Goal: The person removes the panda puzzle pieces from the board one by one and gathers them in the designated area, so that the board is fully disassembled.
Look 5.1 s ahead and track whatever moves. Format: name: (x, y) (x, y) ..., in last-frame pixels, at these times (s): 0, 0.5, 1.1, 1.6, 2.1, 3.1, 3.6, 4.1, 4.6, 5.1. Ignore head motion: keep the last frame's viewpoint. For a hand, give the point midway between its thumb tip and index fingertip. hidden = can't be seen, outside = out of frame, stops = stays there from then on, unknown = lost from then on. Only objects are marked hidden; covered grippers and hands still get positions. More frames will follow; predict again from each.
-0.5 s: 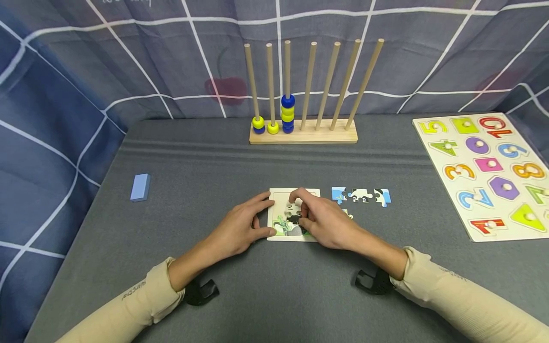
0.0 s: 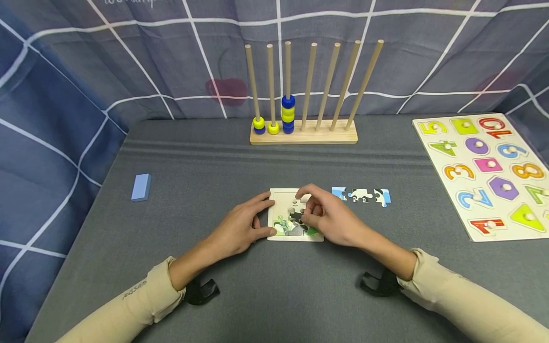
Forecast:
black and white panda body puzzle piece: (298, 212) (305, 213) (330, 218) (352, 219) (362, 219) stops
right hand: (297, 211) (307, 211) (331, 218) (355, 219) (364, 218) (364, 218) (337, 219) (307, 219) stops

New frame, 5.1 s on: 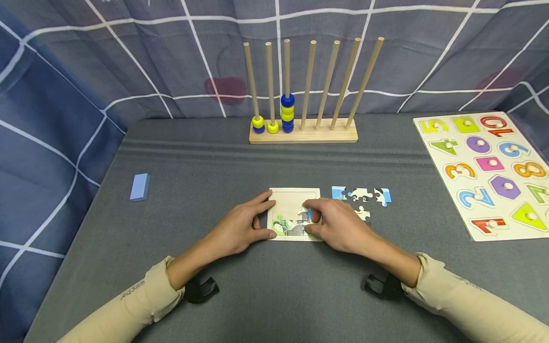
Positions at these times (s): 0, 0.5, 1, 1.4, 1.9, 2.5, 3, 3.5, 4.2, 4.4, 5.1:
blue, black and white edge puzzle piece: (308, 213) (310, 213) (310, 212) (310, 213) (311, 211) (341, 209) (376, 218) (386, 219) stops
right hand: (303, 218) (303, 218) (308, 216) (308, 215) (310, 212) (343, 211) (378, 219) (388, 220) (387, 218) (387, 218) (360, 220)

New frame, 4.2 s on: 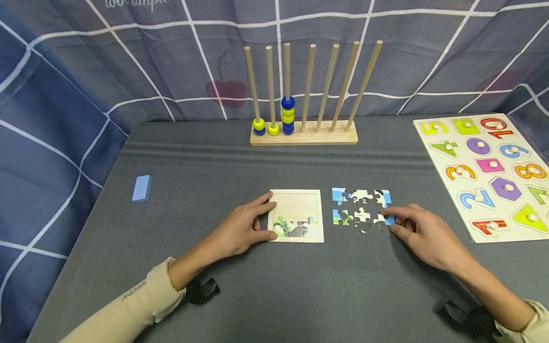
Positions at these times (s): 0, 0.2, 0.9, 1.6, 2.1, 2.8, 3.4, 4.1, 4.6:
green bamboo corner puzzle piece: (280, 229) (280, 229) (280, 229) (280, 229) (280, 228) (281, 227) (280, 227) (280, 226) (293, 231)
right hand: (387, 220) (387, 220) (361, 221) (287, 229) (277, 230) (277, 230) (277, 229) (278, 224) (294, 226)

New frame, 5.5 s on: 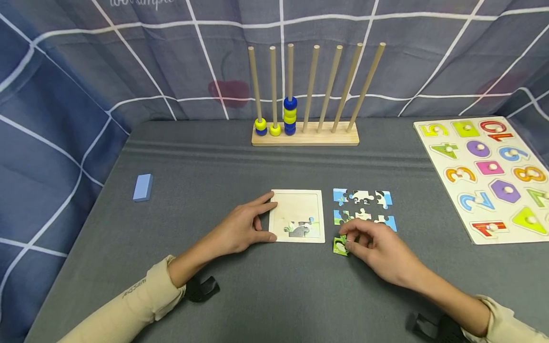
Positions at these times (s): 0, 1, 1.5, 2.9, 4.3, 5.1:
black and green panda leg puzzle piece: (298, 231) (298, 231) (298, 231) (297, 230) (296, 230) (329, 234)
right hand: (342, 243) (342, 241) (334, 239) (298, 233) (300, 231) (334, 235)

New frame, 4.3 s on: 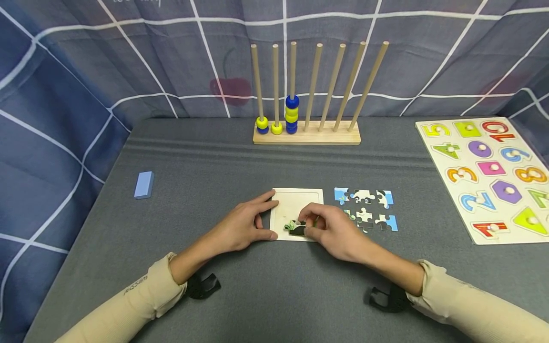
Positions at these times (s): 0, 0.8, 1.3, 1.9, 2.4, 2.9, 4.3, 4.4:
black and green panda leg puzzle piece: (297, 229) (330, 233) (356, 244) (367, 246) (366, 244) (366, 243) hidden hidden
right hand: (301, 230) (335, 234) (361, 243) (373, 247) (371, 246) (370, 245) (312, 222) (312, 224)

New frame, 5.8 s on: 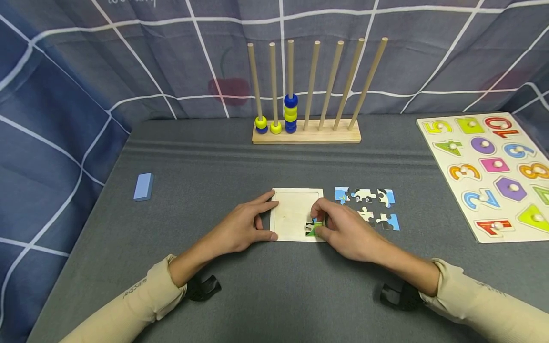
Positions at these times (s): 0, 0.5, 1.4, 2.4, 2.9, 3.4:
green and blue corner puzzle piece: (314, 228) (314, 227) (342, 236) (393, 249) stops
right hand: (313, 227) (313, 225) (340, 230) (393, 241) stops

